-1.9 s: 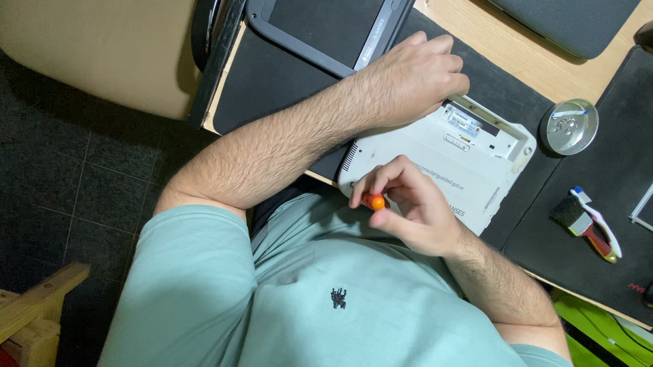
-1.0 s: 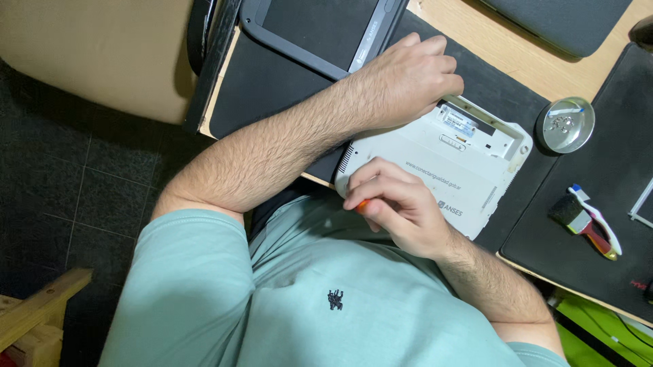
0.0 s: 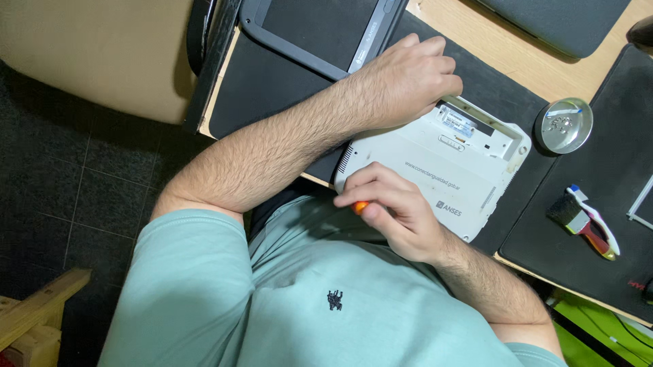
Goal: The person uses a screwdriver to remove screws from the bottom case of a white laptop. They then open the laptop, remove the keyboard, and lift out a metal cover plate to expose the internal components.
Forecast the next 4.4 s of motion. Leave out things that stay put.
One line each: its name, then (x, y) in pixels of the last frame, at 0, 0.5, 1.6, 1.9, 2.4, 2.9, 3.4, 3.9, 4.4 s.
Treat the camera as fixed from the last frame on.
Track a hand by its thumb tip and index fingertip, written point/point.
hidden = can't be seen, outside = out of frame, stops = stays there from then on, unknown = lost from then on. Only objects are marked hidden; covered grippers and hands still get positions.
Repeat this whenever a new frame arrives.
red and orange screwdriver: (359, 207) (355, 199) outside outside outside (528, 124) (516, 130) (600, 143) (608, 175)
left hand: (435, 89)/(437, 97) (436, 92)/(438, 96) (420, 30)/(462, 21) (427, 20)/(454, 25) (430, 67)/(440, 80) (437, 76)/(443, 88) (434, 76)/(448, 94) (439, 86)/(455, 91) (452, 99)/(465, 100)
right hand: (366, 208)/(338, 202) (355, 212)/(350, 184) (616, 151)/(649, 152) outside (544, 129)/(554, 129) (448, 122)/(464, 118) (445, 122)/(459, 122) (501, 130)/(527, 132) (516, 159)/(535, 163)

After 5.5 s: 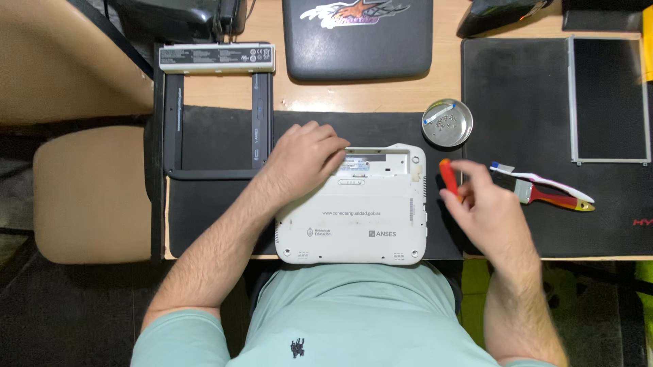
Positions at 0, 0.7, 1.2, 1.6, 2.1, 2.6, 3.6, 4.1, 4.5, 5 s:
white laptop: (351, 204) (366, 220) (389, 256) (369, 266) (354, 224) (353, 210) (361, 209) (363, 209) (361, 170) (360, 167)
left hand: (344, 151)/(345, 149) (367, 147)/(368, 151) (353, 176)/(369, 174) outside/(329, 229) (299, 239)/(278, 190) (309, 209)/(278, 176) (293, 283)/(296, 224) (265, 225)/(291, 176) (267, 30)/(279, 99) (299, 148)/(290, 128)
right hand: (447, 198)/(454, 166) (449, 203)/(443, 191) (370, 224)/(369, 207) (386, 210)/(368, 186) (420, 216)/(429, 180) (406, 204)/(425, 176) (425, 270)/(433, 214) (425, 268)/(443, 244) (423, 269)/(434, 213) (439, 236)/(452, 206)

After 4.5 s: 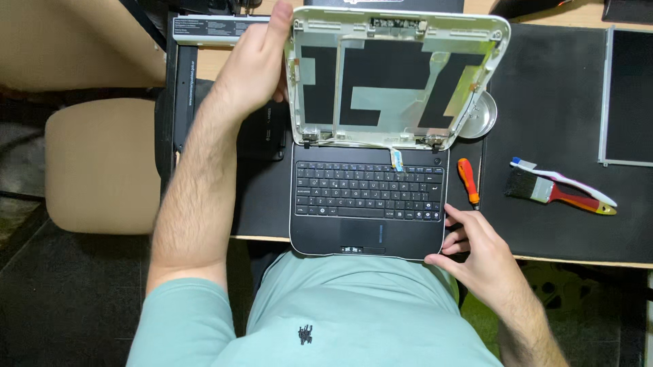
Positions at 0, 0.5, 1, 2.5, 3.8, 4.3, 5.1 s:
red and orange screwdriver: (469, 183) (469, 183) (468, 181) (467, 181) (364, 155) (365, 153) (382, 155)
laptop keyboard: (368, 192) (368, 192) (371, 192) (369, 218) stops
left hand: (286, 1)/(294, 78) (311, 131)/(303, 109) (354, 219)/(339, 164) (358, 250)/(355, 194) (356, 240)/(353, 200) stops
right hand: (428, 262)/(444, 207) (448, 231)/(464, 201) (463, 192)/(478, 163) (466, 203)/(475, 191) (356, 168)/(364, 139) (354, 167)/(361, 145) (371, 167)/(383, 144)

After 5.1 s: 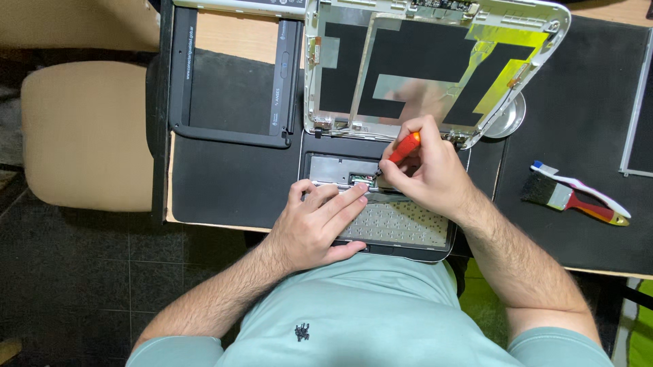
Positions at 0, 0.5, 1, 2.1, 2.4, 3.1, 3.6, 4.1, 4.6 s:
red and orange screwdriver: (401, 152) (399, 151) (403, 145) (503, 200) (521, 208) stops
laptop keyboard: (379, 219) (378, 219) (379, 219) (378, 218) (376, 225) (362, 219) (245, 161) (263, 157) (266, 159)
left hand: (368, 242)/(367, 198) (367, 242)/(367, 198) (369, 242)/(368, 200) (364, 249)/(359, 220) (358, 253)/(360, 220) (341, 263)/(323, 206) (270, 181)/(215, 148) (289, 182)/(247, 145) (367, 238)/(363, 195)
right hand: (386, 163)/(403, 139) (386, 161)/(400, 139) (382, 160)/(393, 135) (473, 207)/(486, 168) (419, 272)/(425, 208) (430, 282)/(458, 200) (440, 214)/(446, 215) (441, 206)/(450, 192) (431, 220)/(439, 186)

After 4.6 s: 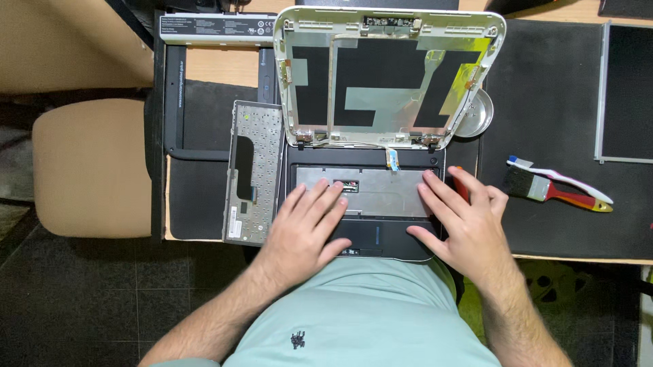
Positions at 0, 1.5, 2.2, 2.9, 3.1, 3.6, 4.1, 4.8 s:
left hand: (355, 242)/(347, 202) (354, 215)/(333, 191) (359, 217)/(349, 191) (361, 203)/(342, 194) (362, 203)/(342, 196) (355, 208)/(341, 191) (357, 203)/(337, 193) (345, 191)/(332, 171)
right hand: (415, 220)/(418, 187) (389, 234)/(397, 204) (383, 233)/(395, 205) (378, 240)/(391, 206) (374, 245)/(386, 205) (375, 247)/(399, 199) (383, 240)/(401, 201) (450, 200)/(455, 186)

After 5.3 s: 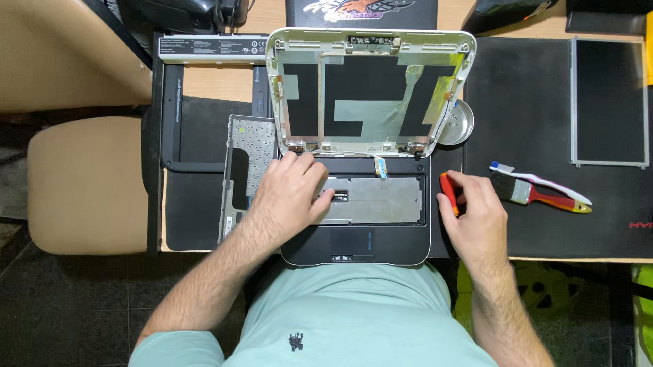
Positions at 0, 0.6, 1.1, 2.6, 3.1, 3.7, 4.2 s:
laptop keyboard: (247, 179) (247, 179) (247, 179) (247, 179) (247, 179) (254, 181) (230, 182)
metal cover plate: (355, 200) (356, 199) (357, 198) (372, 215) (394, 201) (391, 195) (416, 222)
left hand: (329, 192)/(321, 180) (329, 190)/(332, 179) (324, 190)/(333, 178) (331, 208)/(339, 197) (277, 189)/(283, 182) (246, 189)/(228, 188) (214, 197)/(208, 179)
right hand: (443, 196)/(450, 173) (441, 194)/(448, 171) (402, 223)/(402, 206) (422, 222)/(424, 209) (402, 212)/(402, 198) (399, 199)/(410, 179) (458, 228)/(383, 185)

